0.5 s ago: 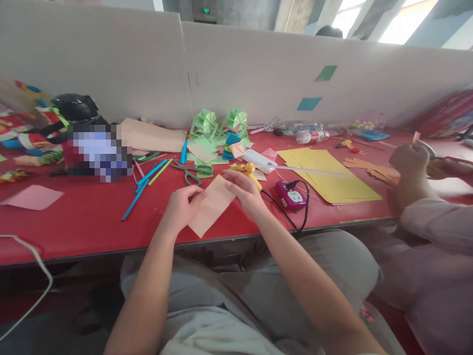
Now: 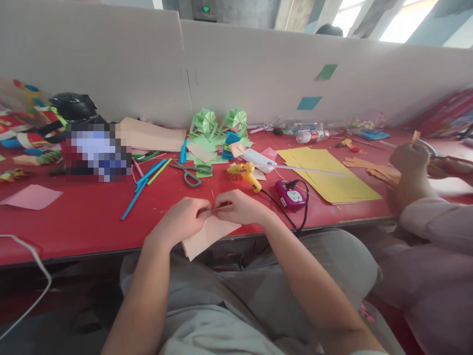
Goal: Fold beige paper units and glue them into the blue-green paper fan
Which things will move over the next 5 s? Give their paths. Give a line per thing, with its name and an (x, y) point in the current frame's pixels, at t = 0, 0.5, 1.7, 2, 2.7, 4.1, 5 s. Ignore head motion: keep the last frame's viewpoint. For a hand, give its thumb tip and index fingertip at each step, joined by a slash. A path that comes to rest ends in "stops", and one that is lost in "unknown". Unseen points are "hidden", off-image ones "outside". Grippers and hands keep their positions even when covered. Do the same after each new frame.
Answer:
beige paper sheet: (210, 232) (202, 233) (204, 210) (211, 203) (209, 197) (206, 200) (211, 185)
left hand: (209, 211)/(208, 221) (204, 214)/(205, 221) (194, 201)/(196, 202) (187, 199)/(187, 201) (194, 186)/(194, 185) (200, 190)/(203, 187) (184, 192)/(186, 193)
right hand: (218, 213)/(216, 217) (227, 210)/(224, 215) (222, 192)/(220, 197) (230, 186)/(228, 192) (230, 183)/(229, 190) (216, 197)/(215, 202) (228, 188)/(226, 192)

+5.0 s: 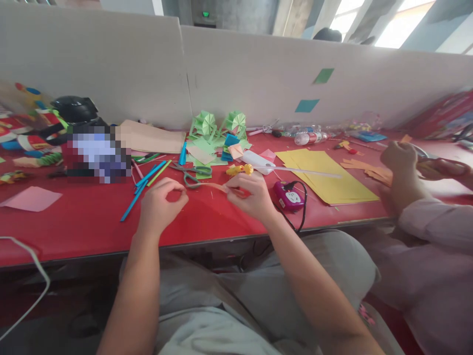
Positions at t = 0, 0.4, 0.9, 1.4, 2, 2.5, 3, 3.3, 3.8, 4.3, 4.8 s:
beige paper sheet: (211, 186) (209, 195) (210, 198) (214, 203) (214, 199) (210, 191) (207, 200) (207, 200) (198, 187) (207, 193) (209, 197)
left hand: (184, 193)/(185, 195) (198, 192)/(201, 181) (197, 192)/(200, 193) (191, 192)/(196, 190) (186, 189)/(191, 187) (186, 187)/(189, 187) (205, 194)/(208, 193) (203, 192)/(205, 192) (175, 179)/(177, 182) (194, 188)/(195, 179) (203, 195)/(207, 196)
right hand: (227, 189)/(225, 193) (224, 193)/(222, 198) (222, 195)/(220, 201) (225, 196)/(223, 203) (230, 192)/(228, 197) (228, 190)/(222, 178) (211, 195)/(212, 199) (216, 197)/(217, 200) (235, 191)/(237, 192) (219, 190)/(216, 193) (214, 196)/(208, 198)

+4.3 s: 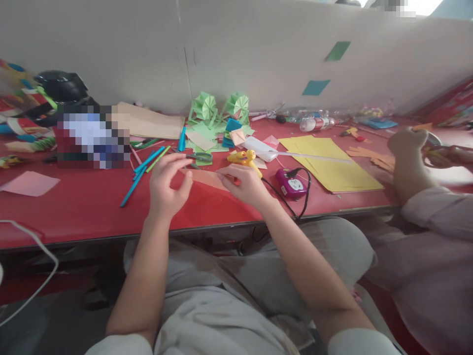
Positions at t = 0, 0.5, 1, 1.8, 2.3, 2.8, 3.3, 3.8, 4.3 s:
beige paper sheet: (208, 178) (209, 182) (208, 167) (210, 183) (213, 180) (213, 176) (214, 189) (212, 194) (208, 192)
left hand: (193, 173)/(194, 164) (203, 181)/(207, 181) (189, 178)/(191, 179) (196, 180)/(199, 181) (192, 174)/(191, 171) (188, 169)/(186, 172) (203, 180)/(201, 177) (208, 186)/(201, 193) (205, 182)/(205, 177)
right hand: (220, 176)/(216, 179) (215, 182)/(208, 184) (226, 174)/(217, 175) (218, 180)/(212, 184) (234, 169)/(228, 172) unknown

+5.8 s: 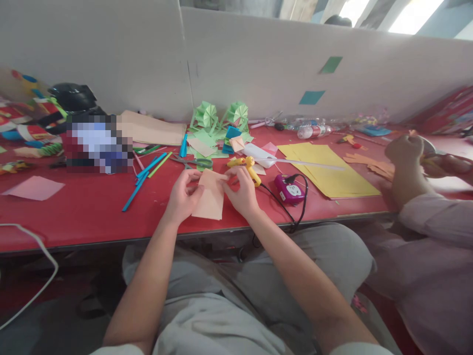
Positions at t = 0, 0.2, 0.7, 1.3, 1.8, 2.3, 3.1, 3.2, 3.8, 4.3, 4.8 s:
beige paper sheet: (210, 195) (210, 195) (210, 196) (210, 190) (215, 187) (215, 195) (210, 200) stops
left hand: (206, 186)/(201, 176) (206, 186)/(206, 177) (209, 187)/(207, 175) (207, 187)/(203, 173) (209, 187)/(205, 176) (208, 183)/(199, 169) (212, 188)/(204, 175) (212, 188)/(204, 175) (214, 189)/(214, 181) (213, 187)/(212, 185) (211, 186)/(208, 186)
right hand: (223, 180)/(224, 177) (221, 181)/(221, 185) (223, 181)/(214, 177) (218, 183)/(220, 186) (219, 182)/(221, 186) (220, 181)/(224, 167) (220, 184)/(213, 178) (215, 187)/(213, 181) (215, 186)/(219, 190) (215, 186)/(221, 189) (217, 180)/(220, 187)

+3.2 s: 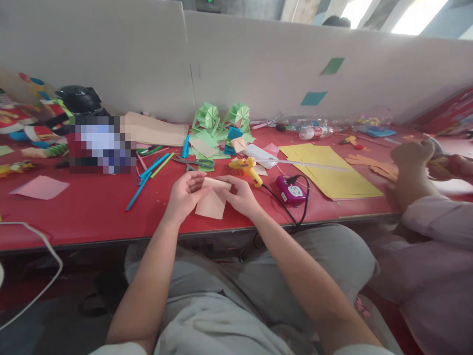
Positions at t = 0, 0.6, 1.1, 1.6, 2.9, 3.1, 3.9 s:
left hand: (214, 188)/(206, 176) (216, 189)/(216, 181) (215, 187)/(213, 186) (213, 186)/(210, 186) (216, 187)/(213, 187) stops
right hand: (216, 187)/(215, 181) (217, 187)/(220, 190) (217, 186)/(222, 189) (219, 180)/(222, 188) (220, 182)/(221, 188) (221, 181)/(222, 188) (217, 185)/(219, 192)

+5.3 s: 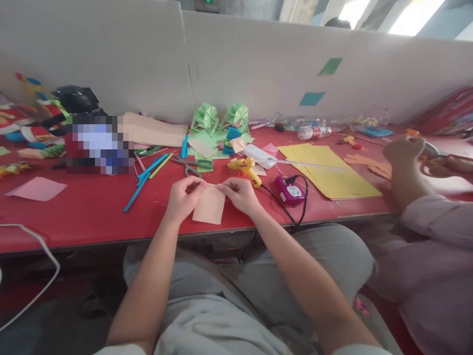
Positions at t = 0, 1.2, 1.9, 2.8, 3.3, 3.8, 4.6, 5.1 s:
beige paper sheet: (209, 204) (216, 187) (215, 193) (216, 197) (215, 191) (212, 185) (211, 187) (212, 189)
left hand: (207, 183)/(206, 187) (208, 182)/(206, 182) (212, 186)/(210, 185) (213, 187)/(212, 187) (214, 186)/(211, 183) (212, 186)/(210, 185) (205, 180)/(204, 176) (214, 186)/(211, 181)
right hand: (217, 185)/(221, 192) (218, 186)/(220, 187) (215, 187)/(217, 188) (216, 184)/(219, 193) (221, 183)/(219, 185) (222, 183)/(218, 183) (220, 184)/(216, 179) (218, 184)/(219, 184)

